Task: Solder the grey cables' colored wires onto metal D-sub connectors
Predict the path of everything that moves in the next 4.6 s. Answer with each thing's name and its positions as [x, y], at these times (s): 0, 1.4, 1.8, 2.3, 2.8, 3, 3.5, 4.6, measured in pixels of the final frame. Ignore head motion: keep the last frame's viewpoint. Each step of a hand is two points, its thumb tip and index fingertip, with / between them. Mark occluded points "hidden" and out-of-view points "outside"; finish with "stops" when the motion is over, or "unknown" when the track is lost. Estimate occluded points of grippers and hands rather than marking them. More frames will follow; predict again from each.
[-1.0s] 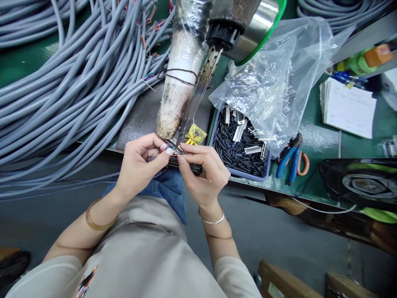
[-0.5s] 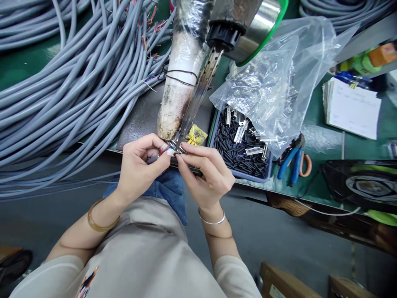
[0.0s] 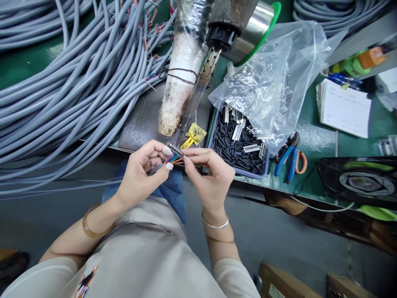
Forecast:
grey cable with colored wires: [166, 162] [160, 167] [162, 166] [156, 160] [157, 156] stops
metal D-sub connector: [176, 151] [175, 169] [174, 157] [174, 148] [178, 146] [177, 145] stops
thin silver solder wire: [196, 126] [196, 144] [198, 135] [194, 130] [198, 125] stops
left hand: [177, 165]/[171, 157] [165, 168]/[162, 165] [170, 168]/[170, 166] [168, 155]/[167, 156] [169, 150]/[167, 155] stops
right hand: [184, 158]/[186, 164] [182, 175]/[181, 177] [183, 166]/[181, 171] [180, 161]/[179, 165] [181, 157]/[183, 163] [182, 156]/[182, 161] [181, 156]/[181, 163] [179, 152]/[180, 160]

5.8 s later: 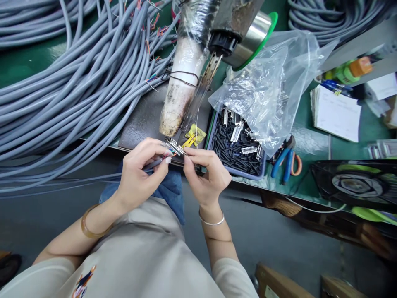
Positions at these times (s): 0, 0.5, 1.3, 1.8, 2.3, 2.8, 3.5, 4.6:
grey cable with colored wires: [158, 161] [167, 187] [159, 183] [164, 166] [166, 155] [166, 151] [166, 150] [161, 155]
metal D-sub connector: [176, 147] [183, 187] [179, 176] [176, 163] [176, 149] stops
thin silver solder wire: [197, 130] [202, 150] [200, 151] [192, 139] [199, 129] [195, 124] stops
left hand: [170, 161]/[173, 159] [175, 189]/[167, 179] [171, 185]/[166, 185] [170, 170]/[162, 167] [172, 158]/[167, 157] [173, 151]/[168, 152] [174, 151]/[168, 151] [174, 153]/[168, 155]
right hand: [186, 159]/[186, 161] [180, 191]/[183, 198] [198, 173]/[193, 169] [180, 177]/[179, 180] [182, 164]/[182, 172] [185, 160]/[184, 166] stops

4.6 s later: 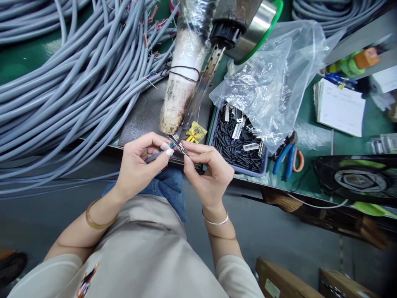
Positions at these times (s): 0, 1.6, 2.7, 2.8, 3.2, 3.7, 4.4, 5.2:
grey cable with colored wires: [161, 153] [160, 171] [159, 174] [161, 175] [161, 177] [161, 175] [164, 181] [164, 164]
metal D-sub connector: [178, 145] [179, 160] [180, 162] [181, 163] [183, 163] [178, 157] [180, 167] [173, 155]
thin silver solder wire: [198, 123] hidden [218, 133] [218, 141] [198, 138] [199, 140] [195, 137] [190, 138]
left hand: [175, 151]/[169, 153] [166, 174]/[165, 172] [172, 174]/[171, 173] [172, 174]/[171, 173] [176, 175]/[174, 174] [170, 180]/[171, 171] [173, 184]/[176, 184] [174, 167]/[163, 166]

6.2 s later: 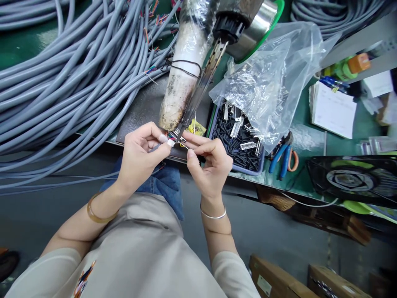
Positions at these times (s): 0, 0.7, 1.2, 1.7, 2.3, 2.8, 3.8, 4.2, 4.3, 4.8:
grey cable with colored wires: [165, 142] [165, 141] [165, 143] [157, 156] [161, 169] [156, 178] [158, 175] [158, 172] [159, 173] [163, 176]
metal D-sub connector: [179, 137] [178, 137] [176, 139] [175, 142] [175, 162] [171, 170] [175, 164] [173, 165] [175, 168] [178, 172]
thin silver solder wire: [195, 120] [194, 122] [194, 123] [194, 126] [192, 137] [215, 163] [202, 141] [199, 143] [199, 145] [230, 175]
left hand: [174, 145]/[164, 145] [176, 143]/[164, 145] [177, 146]/[164, 147] [175, 153]/[174, 148] [168, 168]/[161, 159] [165, 177]/[158, 164] [167, 178]/[166, 167] [166, 172]/[165, 167] [167, 173]/[167, 168] [171, 178]/[170, 172]
right hand: [187, 150]/[191, 157] [184, 147]/[183, 151] [183, 152]/[184, 157] [183, 152]/[182, 156] [188, 164]/[187, 164] [207, 193]/[196, 185] [182, 172]/[180, 167] [182, 173]/[179, 169] [197, 175]/[189, 169] [258, 256]/[222, 204]

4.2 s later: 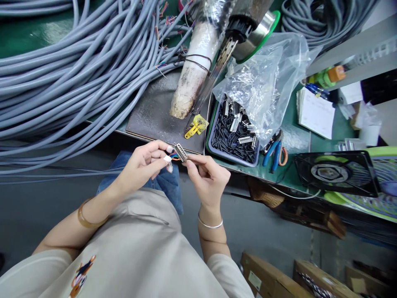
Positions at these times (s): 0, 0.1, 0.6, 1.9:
grey cable with colored wires: [167, 159] [168, 160] [171, 163] [159, 164]
thin silver solder wire: [206, 132] [207, 133] [240, 152] [208, 135]
left hand: [176, 158]/[174, 154] [177, 159]/[175, 156] [180, 164]/[177, 161] [172, 162]/[171, 163]
right hand: [189, 161]/[186, 157] [205, 160]/[197, 156] [265, 214]/[232, 178] [190, 164]/[187, 160]

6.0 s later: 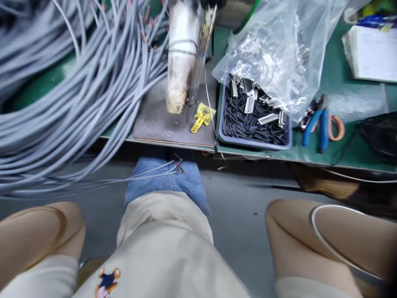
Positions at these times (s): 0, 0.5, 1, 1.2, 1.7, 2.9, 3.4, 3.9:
thin silver solder wire: [213, 124] [213, 124] [218, 120] [221, 118] [220, 117] [211, 121] stops
grey cable with colored wires: [164, 166] [171, 169] [179, 159] [181, 159] [184, 157] [181, 159] [178, 155] [186, 147]

